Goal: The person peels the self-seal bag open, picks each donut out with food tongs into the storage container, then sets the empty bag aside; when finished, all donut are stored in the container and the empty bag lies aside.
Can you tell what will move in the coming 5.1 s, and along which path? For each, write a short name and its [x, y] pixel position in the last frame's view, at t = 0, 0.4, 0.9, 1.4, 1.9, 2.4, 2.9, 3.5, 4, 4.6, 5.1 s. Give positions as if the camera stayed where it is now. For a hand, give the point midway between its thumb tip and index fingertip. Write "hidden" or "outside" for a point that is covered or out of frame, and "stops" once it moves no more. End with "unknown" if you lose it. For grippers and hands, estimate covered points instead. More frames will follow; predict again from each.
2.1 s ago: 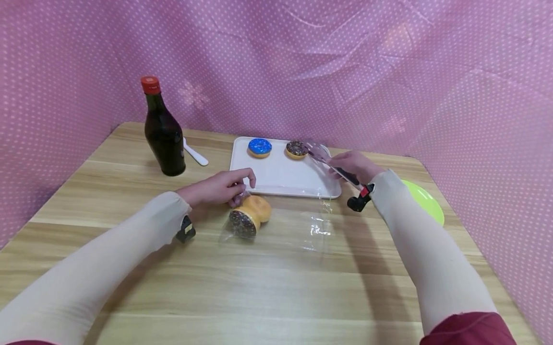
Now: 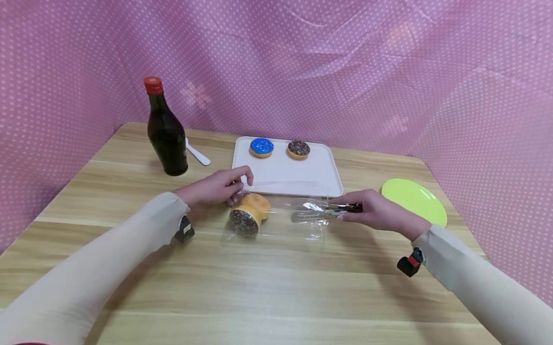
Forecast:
metal food tongs: [333, 210] [307, 210] [298, 209] [296, 203] [298, 203] [326, 207] [364, 211] [396, 205] [355, 186] [303, 181] [301, 180]
light blue sprinkled donut: [257, 205] [257, 205] [256, 205] [254, 202] [258, 202] [284, 206] [317, 206] [352, 189] [315, 171] [262, 170] [259, 170]
right hand: [331, 212] [307, 213] [297, 211] [295, 205] [302, 207] [328, 211] [361, 215] [391, 208] [350, 187] [299, 181] [294, 181]

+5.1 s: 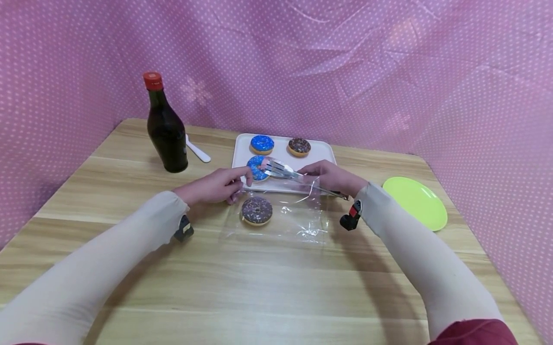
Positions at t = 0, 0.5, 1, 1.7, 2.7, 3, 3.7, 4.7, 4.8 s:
metal food tongs: [302, 178] [305, 176] [307, 171] [353, 174] [365, 213] [348, 214] [313, 210] [305, 208] [305, 208]
right hand: [295, 179] [299, 177] [300, 171] [347, 176] [363, 216] [345, 217] [316, 215] [305, 213] [305, 213]

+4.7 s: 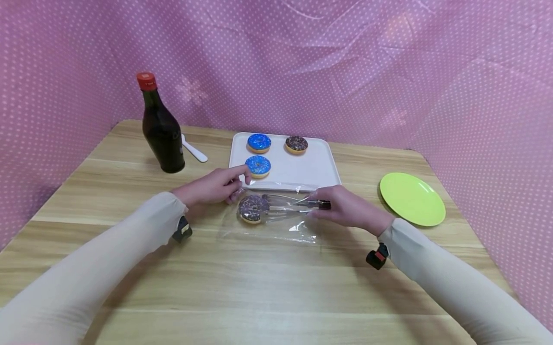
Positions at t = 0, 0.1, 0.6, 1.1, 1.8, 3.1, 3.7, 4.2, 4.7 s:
metal food tongs: [302, 206] [302, 206] [314, 205] [344, 207] [375, 196] [337, 178] [345, 174] [363, 182] [362, 189]
chocolate sprinkled donut: [252, 209] [252, 209] [262, 205] [294, 204] [327, 185] [296, 169] stops
right hand: [302, 212] [303, 212] [312, 209] [343, 212] [376, 202] [335, 183] [342, 179] [356, 184] [356, 190]

